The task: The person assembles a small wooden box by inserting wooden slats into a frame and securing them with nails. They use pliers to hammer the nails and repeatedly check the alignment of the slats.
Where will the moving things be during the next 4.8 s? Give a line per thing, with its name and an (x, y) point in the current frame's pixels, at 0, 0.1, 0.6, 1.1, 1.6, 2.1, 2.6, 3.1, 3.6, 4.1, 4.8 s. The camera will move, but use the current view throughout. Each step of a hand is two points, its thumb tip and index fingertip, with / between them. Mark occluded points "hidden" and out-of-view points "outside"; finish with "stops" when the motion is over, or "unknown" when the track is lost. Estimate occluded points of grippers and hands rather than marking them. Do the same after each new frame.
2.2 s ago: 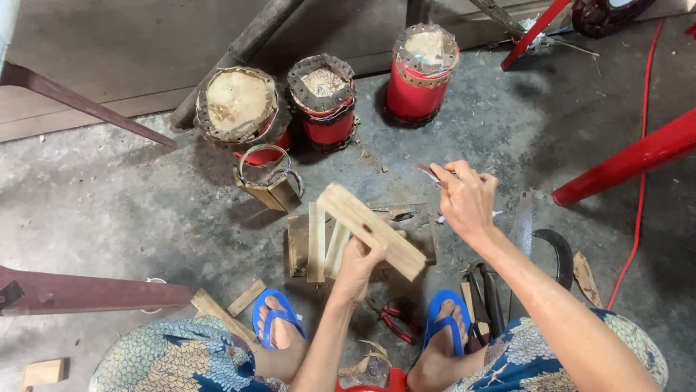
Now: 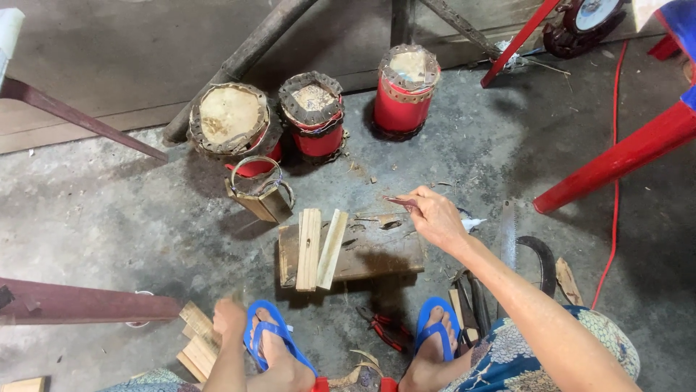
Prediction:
light wide wooden slat: (202, 351) (202, 351) (213, 348) (261, 248) (320, 231) (337, 236) (366, 247) (365, 250) (353, 246) (352, 244) (363, 243)
reddish sandpaper piece: (400, 201) (398, 201) (391, 201) (395, 196) (343, 230) (340, 269) (400, 177) (397, 190) (362, 223) (348, 250) (366, 211)
left hand: (235, 300)/(235, 302) (228, 288)/(220, 294) (235, 345)/(211, 361) (237, 233)/(249, 233) (295, 205)/(325, 209) (318, 211)/(345, 217) (368, 236)/(370, 223) (343, 228)/(359, 226) (336, 232)/(346, 230) (328, 226)/(346, 220) (340, 225)/(369, 244)
right hand: (415, 208)/(398, 200) (413, 205)/(397, 198) (408, 208)/(392, 200) (409, 204)/(393, 196) (373, 233)/(346, 223) (357, 263)/(343, 253) (415, 189)/(396, 174) (409, 196)/(390, 183) (389, 228)/(364, 217) (359, 246)/(352, 234) (376, 219)/(368, 210)

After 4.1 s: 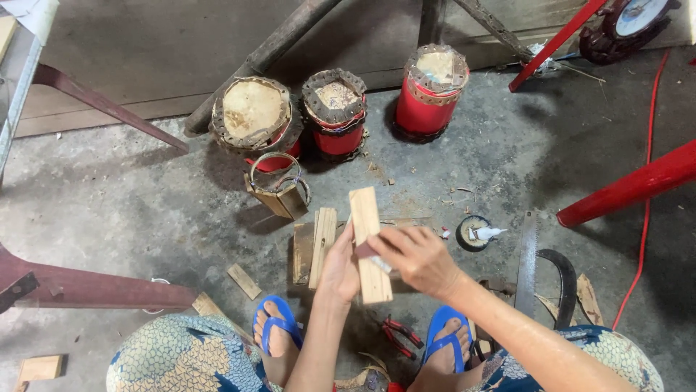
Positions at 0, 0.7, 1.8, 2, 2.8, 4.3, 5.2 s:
wooden slat with dark knot: (323, 246) (323, 246) (323, 246) (323, 246) (323, 246) (314, 260) (237, 303)
pale narrow wooden slat: (345, 246) (345, 246) (345, 246) (345, 246) (345, 246) (345, 246) (260, 300)
light wide wooden slat: (370, 245) (381, 245) (388, 249) (386, 244) (348, 244) (352, 256) (274, 297)
reddish sandpaper piece: (369, 252) (388, 212) (399, 196) (383, 216) (411, 204) (353, 335) (353, 335)
left hand: (346, 225)/(363, 219) (358, 225)/(387, 245) (372, 228)/(393, 247) (373, 228)/(394, 243) (350, 251)/(343, 238) (315, 260)/(305, 255) (258, 298)/(246, 294)
right hand: (379, 248)/(371, 235) (398, 221)/(389, 211) (407, 211)/(402, 196) (401, 224)/(394, 210) (430, 212)/(421, 209) (367, 260)/(370, 262) (276, 310)/(280, 295)

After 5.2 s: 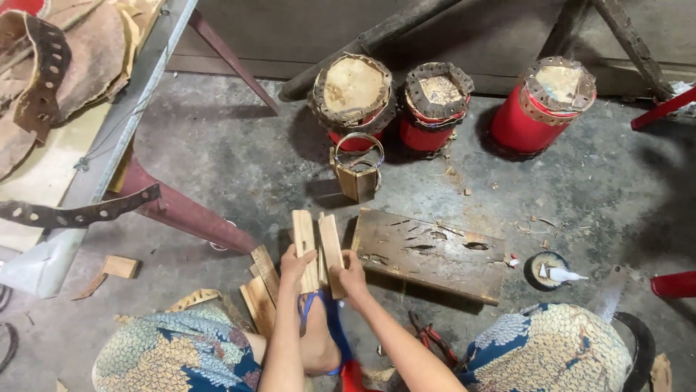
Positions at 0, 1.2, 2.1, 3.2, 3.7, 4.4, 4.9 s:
wooden slat with dark knot: (304, 248) (312, 219) stops
pale narrow wooden slat: (323, 253) hidden (334, 214) stops
light wide wooden slat: (333, 255) (442, 243) (445, 229) (436, 221) (435, 219) stops
wooden slat frame with hoops: (358, 169) (354, 165) (438, 201) (421, 208) (422, 207) stops
left hand: (317, 252)/(306, 245) (354, 172)/(336, 170) (421, 232)/(411, 194) (415, 242)/(396, 212) (412, 242)/(396, 204) (412, 239)/(401, 198) (416, 243)/(405, 202)
right hand: (332, 267)/(338, 256) (442, 252)/(451, 247) (470, 238)/(462, 236) (434, 245)/(445, 232) (444, 247)/(443, 230) (434, 243)/(434, 242) (435, 243)/(438, 238)

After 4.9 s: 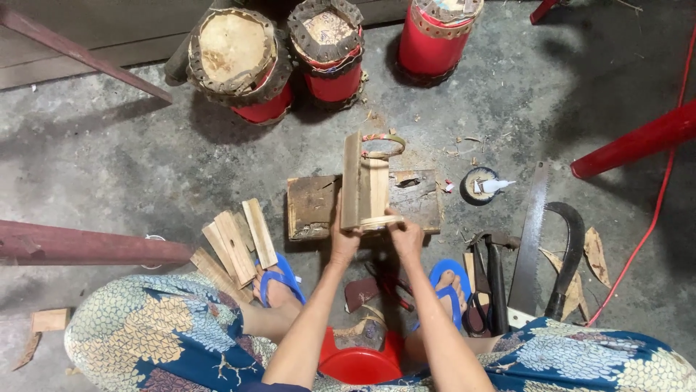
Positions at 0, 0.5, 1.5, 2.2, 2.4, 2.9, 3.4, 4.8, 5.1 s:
left hand: (367, 227)/(342, 189) (367, 229)/(347, 186) (369, 228)/(350, 186) (374, 225)/(351, 193) (379, 224)/(359, 201) (377, 226)/(354, 205) (377, 227)/(354, 205) (378, 245)/(375, 237) (386, 230)/(384, 236)

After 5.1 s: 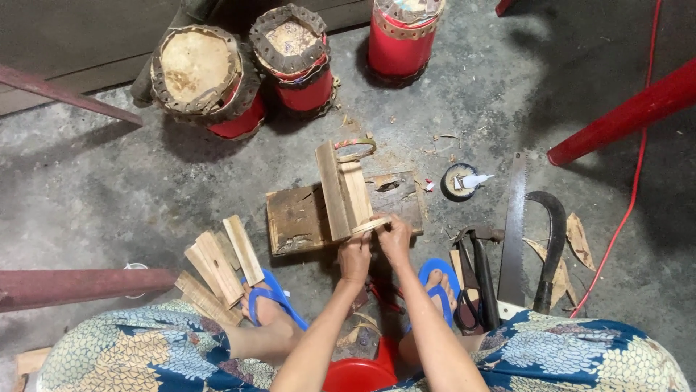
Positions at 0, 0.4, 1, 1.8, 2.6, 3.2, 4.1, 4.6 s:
small white glue bottle: (473, 181) (473, 181) (473, 181) (473, 181) (473, 181) (466, 185) (464, 184) (431, 187)
left hand: (368, 234)/(367, 241) (366, 234)/(369, 240) (369, 230)/(375, 243) (366, 231)/(372, 247) (367, 229)/(374, 246) (363, 236)/(368, 227) stops
right hand: (375, 222)/(372, 219) (374, 223)/(372, 221) (373, 225)/(370, 221) (372, 225)/(370, 223) (433, 205)/(428, 194) (480, 179)/(484, 176) (472, 183)/(477, 182) (436, 184)/(437, 183)

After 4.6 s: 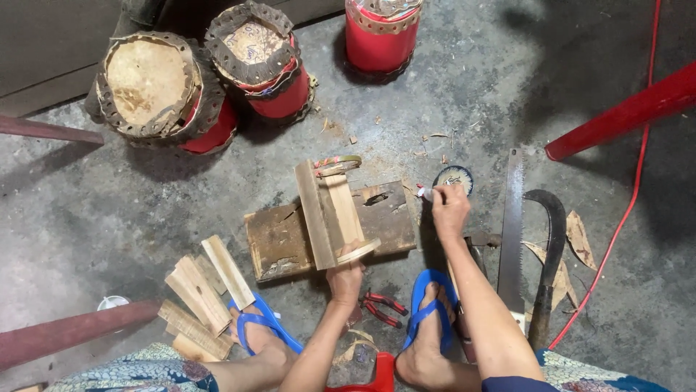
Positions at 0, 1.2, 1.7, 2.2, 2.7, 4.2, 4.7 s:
small white glue bottle: (428, 195) (414, 202) stops
round black dish of nails: (454, 182) (454, 182) (454, 182) (454, 184) (436, 204) stops
left hand: (360, 252)/(363, 244) (359, 252)/(361, 244) (360, 252)/(363, 244) (361, 252)/(363, 254) (362, 250)/(369, 262) stops
right hand: (434, 192)/(435, 191) (410, 213)/(409, 198) (439, 214)/(436, 199) (460, 196)/(469, 196) (445, 214)/(452, 209) (434, 203)/(441, 201) (451, 197)/(454, 199)

